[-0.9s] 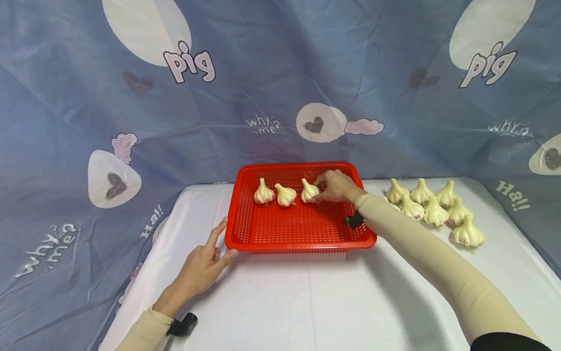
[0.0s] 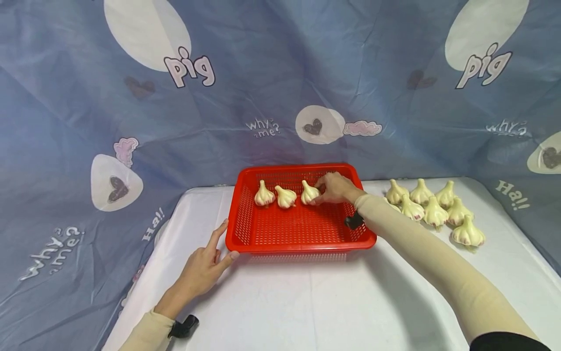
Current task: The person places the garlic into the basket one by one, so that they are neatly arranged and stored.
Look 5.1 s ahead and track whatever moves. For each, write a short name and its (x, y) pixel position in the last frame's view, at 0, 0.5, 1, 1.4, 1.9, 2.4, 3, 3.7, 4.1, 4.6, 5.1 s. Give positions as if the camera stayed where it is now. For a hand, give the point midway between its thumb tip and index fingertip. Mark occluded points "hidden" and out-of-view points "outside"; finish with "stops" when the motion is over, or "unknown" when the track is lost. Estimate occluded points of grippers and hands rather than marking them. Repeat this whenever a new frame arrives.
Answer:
right hand: (307, 198) (307, 198) (308, 197) (312, 190) (335, 183) (384, 189) (445, 213) (467, 234) (465, 235) (466, 235) (466, 230)

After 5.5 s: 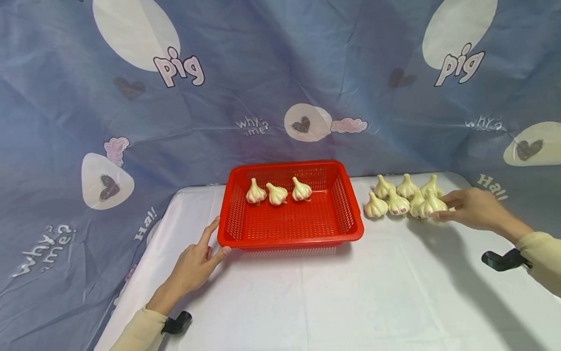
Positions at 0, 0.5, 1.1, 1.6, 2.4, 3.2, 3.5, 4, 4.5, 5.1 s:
white garlic bulb: (432, 207) (414, 202) (393, 182) (377, 173) (352, 165) (329, 171) (325, 175) (322, 179) stops
right hand: (431, 209) (412, 205) (389, 184) (374, 174) (350, 167) (326, 172) (322, 176) stops

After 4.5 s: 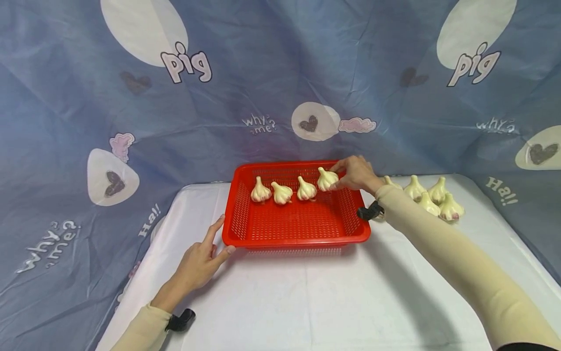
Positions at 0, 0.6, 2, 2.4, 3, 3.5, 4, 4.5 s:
white garlic bulb: (327, 179) (328, 179) (327, 188) stops
right hand: (325, 180) (325, 179) (321, 190) (325, 191) (323, 194) (330, 179) (371, 185) (382, 207)

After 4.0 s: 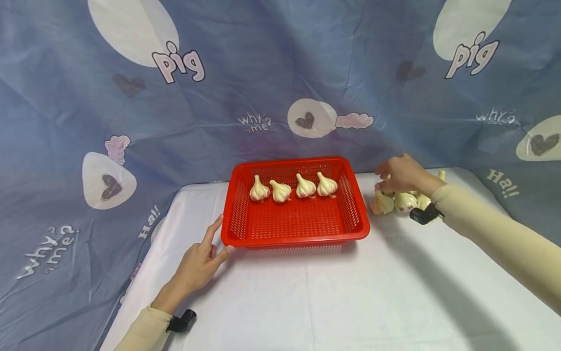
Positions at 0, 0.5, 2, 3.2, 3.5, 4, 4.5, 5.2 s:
white garlic bulb: (381, 203) (380, 204) (379, 206) (374, 190) (371, 184) (360, 174) (335, 175) (292, 186)
right hand: (369, 181) (381, 204) (378, 210) (370, 191) (368, 185) (357, 174) (332, 174) (287, 186)

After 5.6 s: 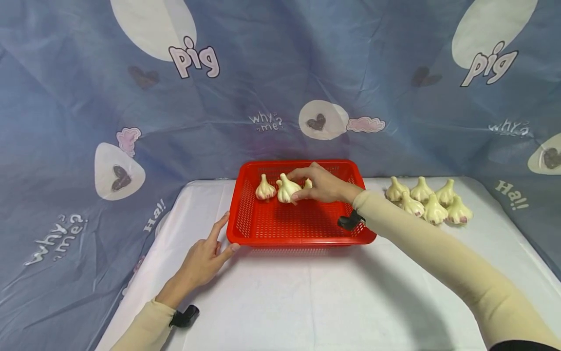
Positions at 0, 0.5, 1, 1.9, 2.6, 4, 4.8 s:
white garlic bulb: (288, 191) (278, 193) (272, 199) (268, 204) stops
right hand: (283, 189) (272, 191) (266, 199) (261, 203) (262, 206) (262, 207) (306, 184)

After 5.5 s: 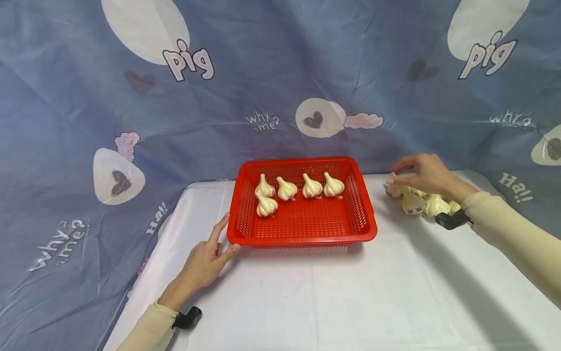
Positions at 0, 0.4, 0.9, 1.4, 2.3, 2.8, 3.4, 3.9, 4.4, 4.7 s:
white garlic bulb: (413, 203) (413, 203) (413, 204) (412, 211) (411, 211) (407, 211) (405, 212) (400, 202) (393, 191) (389, 186)
right hand: (383, 178) (404, 190) (406, 203) (405, 211) (408, 218) (398, 213) (396, 213) (393, 207) (385, 195) (381, 187)

